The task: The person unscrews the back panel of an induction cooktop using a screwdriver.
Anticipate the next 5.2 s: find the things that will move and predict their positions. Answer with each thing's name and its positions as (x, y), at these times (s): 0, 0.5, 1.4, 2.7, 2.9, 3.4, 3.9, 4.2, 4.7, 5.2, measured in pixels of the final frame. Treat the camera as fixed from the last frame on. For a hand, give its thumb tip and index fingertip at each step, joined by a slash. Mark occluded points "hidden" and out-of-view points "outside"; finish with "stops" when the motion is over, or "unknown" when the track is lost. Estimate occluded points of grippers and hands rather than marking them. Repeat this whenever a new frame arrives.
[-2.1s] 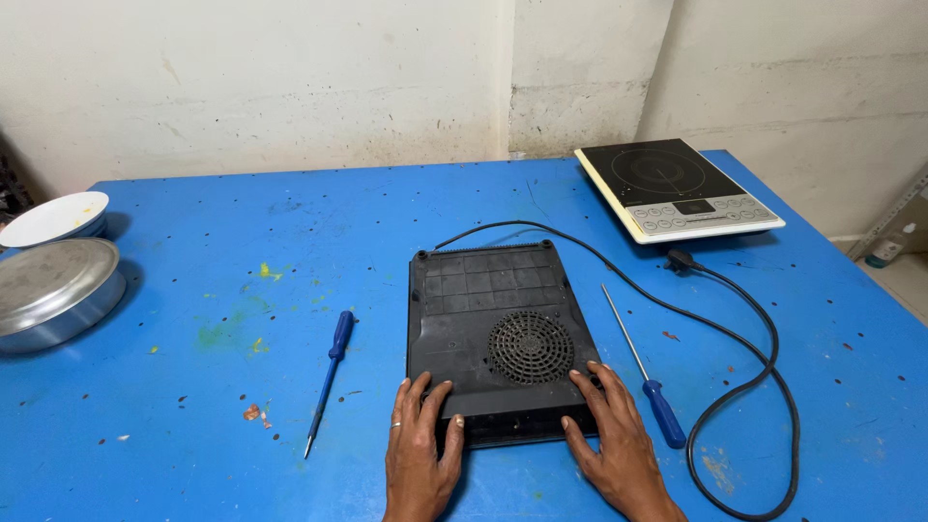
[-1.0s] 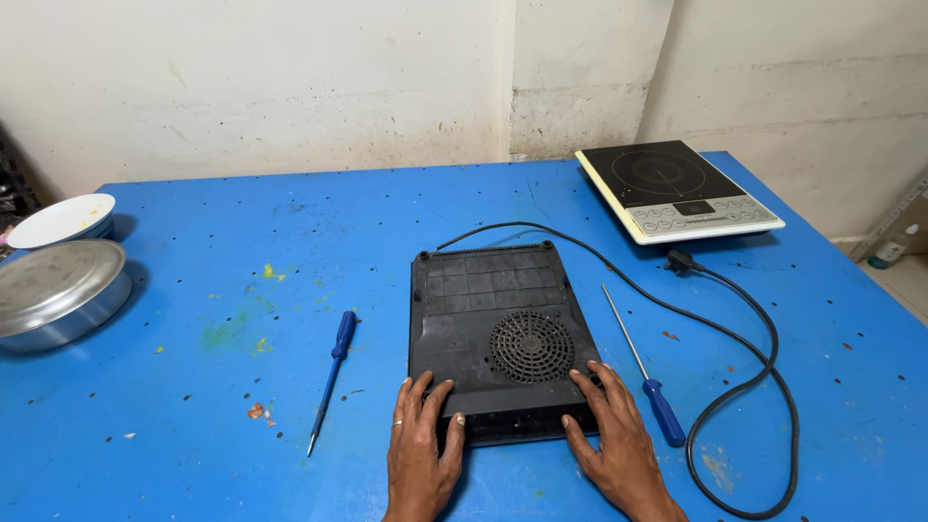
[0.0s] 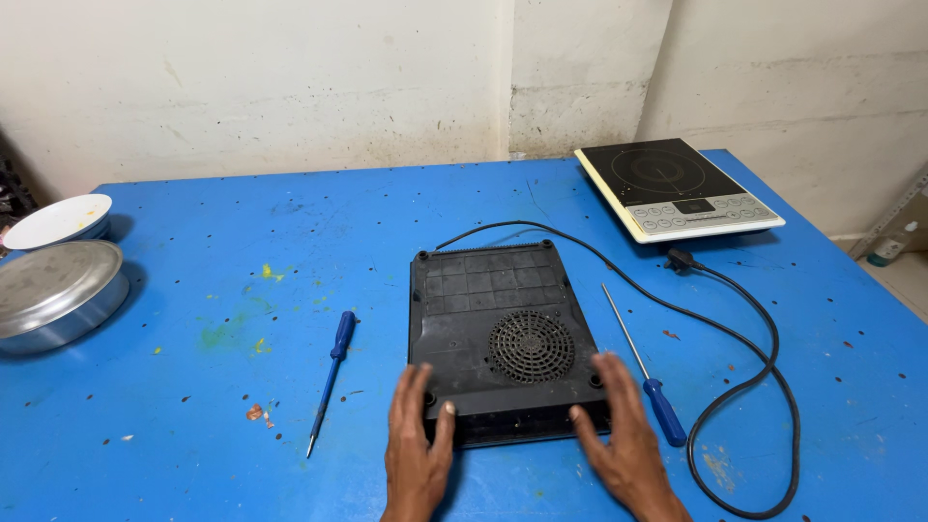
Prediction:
Prestige induction cooktop: (502, 342) (503, 342) (499, 275) (487, 373) (491, 361) (494, 357) (497, 349) (505, 352) stops
left hand: (446, 404)/(422, 366) (437, 379)/(405, 364) (446, 335)/(459, 336) (380, 399)/(387, 421) (393, 349)/(385, 363) (400, 365)/(338, 360) (406, 342)/(400, 327) (409, 338)/(407, 329) (395, 338)/(382, 327) (328, 408)/(318, 410)
right hand: (576, 413)/(598, 355) (586, 376)/(607, 366) (535, 295)/(535, 208) (631, 428)/(578, 364) (622, 473)/(585, 405) (610, 312)/(619, 278) (593, 367)/(614, 359) (608, 372)/(622, 372) (645, 373)/(641, 364) (643, 356)/(650, 354)

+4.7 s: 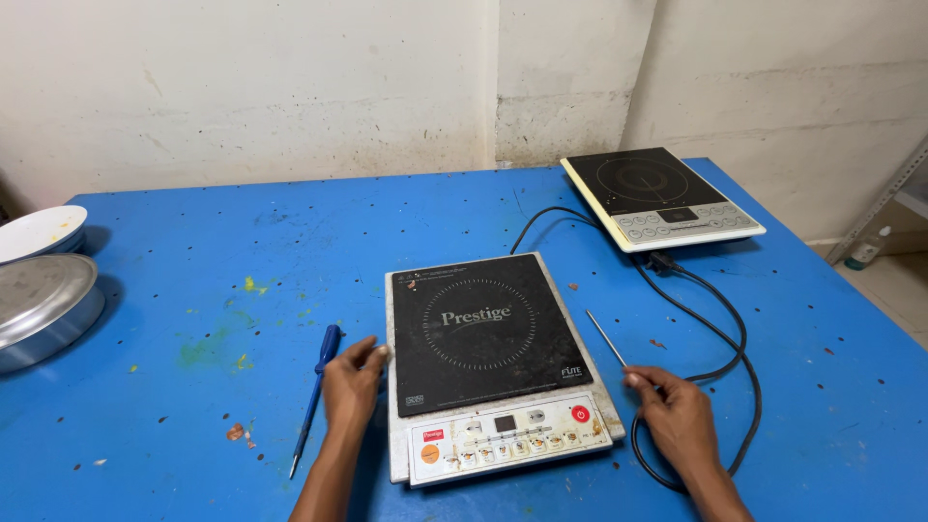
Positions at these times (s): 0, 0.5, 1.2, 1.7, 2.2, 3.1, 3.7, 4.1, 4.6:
blue screwdriver with insulated blue shaft: (316, 394) (314, 395) (578, 357) (647, 383) (610, 374) (541, 379) (475, 380) (553, 398) (543, 391)
left hand: (381, 349)/(368, 338) (314, 422)/(303, 425) (517, 386)/(520, 384) (398, 417)/(386, 387) stops
right hand: (632, 380)/(628, 370) (630, 362)/(637, 360) (537, 377)/(521, 368) (596, 377)/(593, 381) (569, 379)/(574, 378) (505, 384)/(513, 381) (439, 393)/(447, 389) (508, 412)/(527, 399) (501, 403)/(518, 390)

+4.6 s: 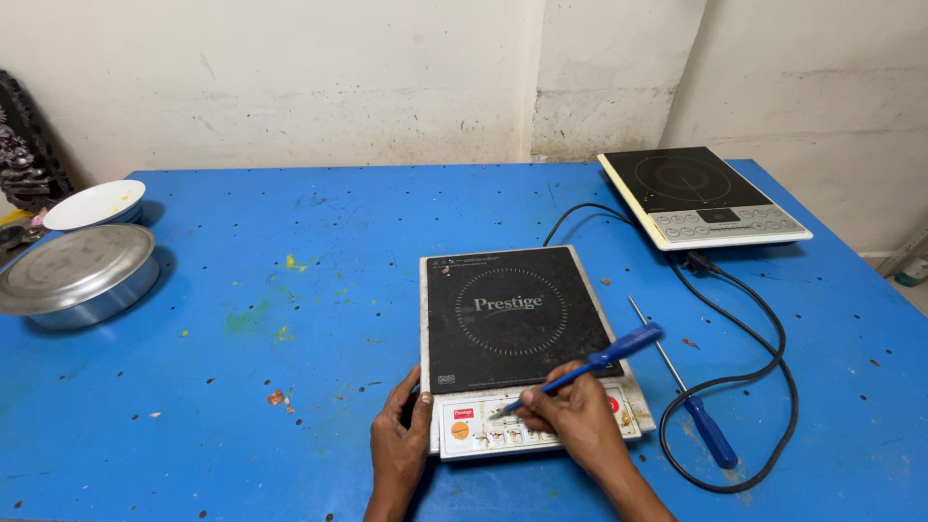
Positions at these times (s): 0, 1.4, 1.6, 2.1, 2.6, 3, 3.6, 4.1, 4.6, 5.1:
blue screwdriver with insulated blue shaft: (579, 373) (573, 362) (571, 363) (583, 360) (577, 365) (575, 367) (570, 376) (570, 381) (570, 382) (589, 402)
right hand: (530, 389)/(547, 378) (524, 378)/(542, 367) (523, 379)/(543, 367) (531, 376)/(549, 366) (528, 381)/(546, 370) (527, 387)/(544, 377) (527, 399)/(540, 387) (527, 406)/(542, 395) (528, 411)/(542, 398) (534, 423)/(553, 414)

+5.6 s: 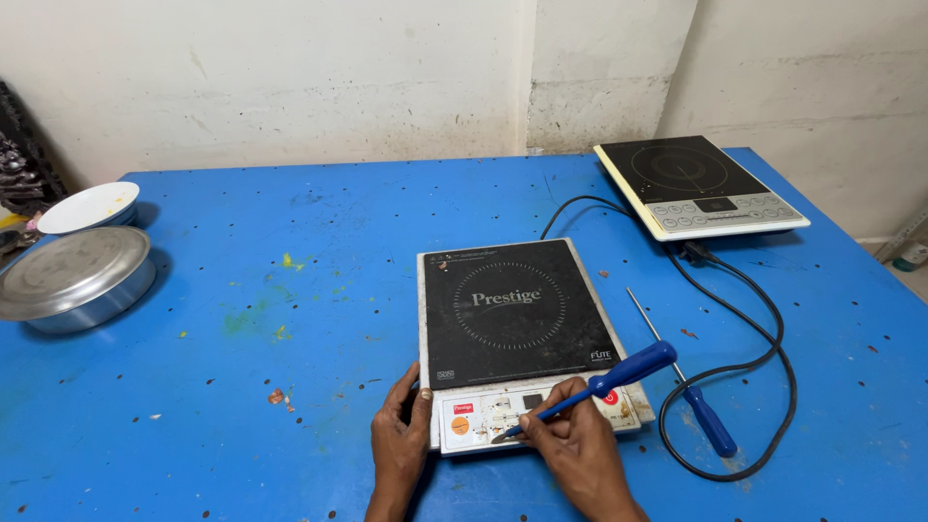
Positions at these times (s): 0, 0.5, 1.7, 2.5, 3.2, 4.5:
blue screwdriver with insulated blue shaft: (584, 394) (583, 402) (566, 404) (536, 405) (475, 328) (417, 340)
right hand: (529, 417)/(545, 406) (524, 422)/(541, 409) (506, 421)/(524, 413) (481, 427)/(497, 413) (452, 370)/(456, 341) (421, 383)/(420, 364)

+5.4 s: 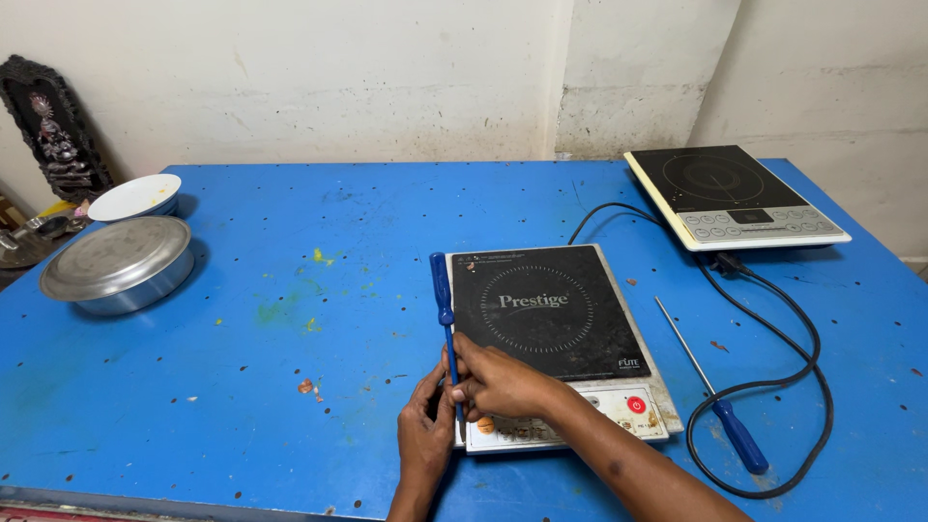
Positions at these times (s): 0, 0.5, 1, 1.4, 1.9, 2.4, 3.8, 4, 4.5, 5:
blue screwdriver with insulated blue shaft: (450, 342) (534, 312) (726, 344) (737, 344) (706, 323) (703, 327) (713, 331) (719, 330) (731, 336) (732, 341)
right hand: (457, 394)/(446, 361) (515, 353)/(519, 333) (681, 367)/(692, 352) (694, 368)/(704, 353) (677, 360)/(681, 341) (677, 370)/(681, 352) (682, 372)/(685, 351) (686, 369)/(691, 351) (693, 374)/(699, 357) (692, 377)/(700, 361)

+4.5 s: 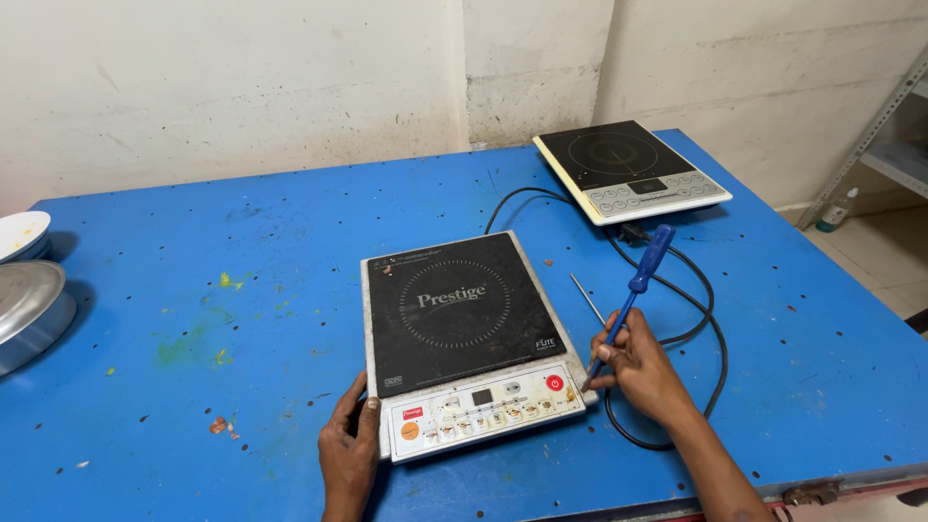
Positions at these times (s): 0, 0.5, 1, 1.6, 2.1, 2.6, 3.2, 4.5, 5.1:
blue screwdriver with insulated blue shaft: (628, 304) (630, 308) (640, 307) (641, 309) (616, 304) (595, 299) (594, 296) (595, 308) (591, 309)
right hand: (601, 345)/(604, 329) (601, 348)/(606, 331) (610, 342)/(614, 326) (611, 346)/(616, 328) (587, 338)/(592, 324) (574, 341)/(578, 324) (575, 340)/(577, 323) (578, 349)/(579, 333) (576, 353)/(574, 336)

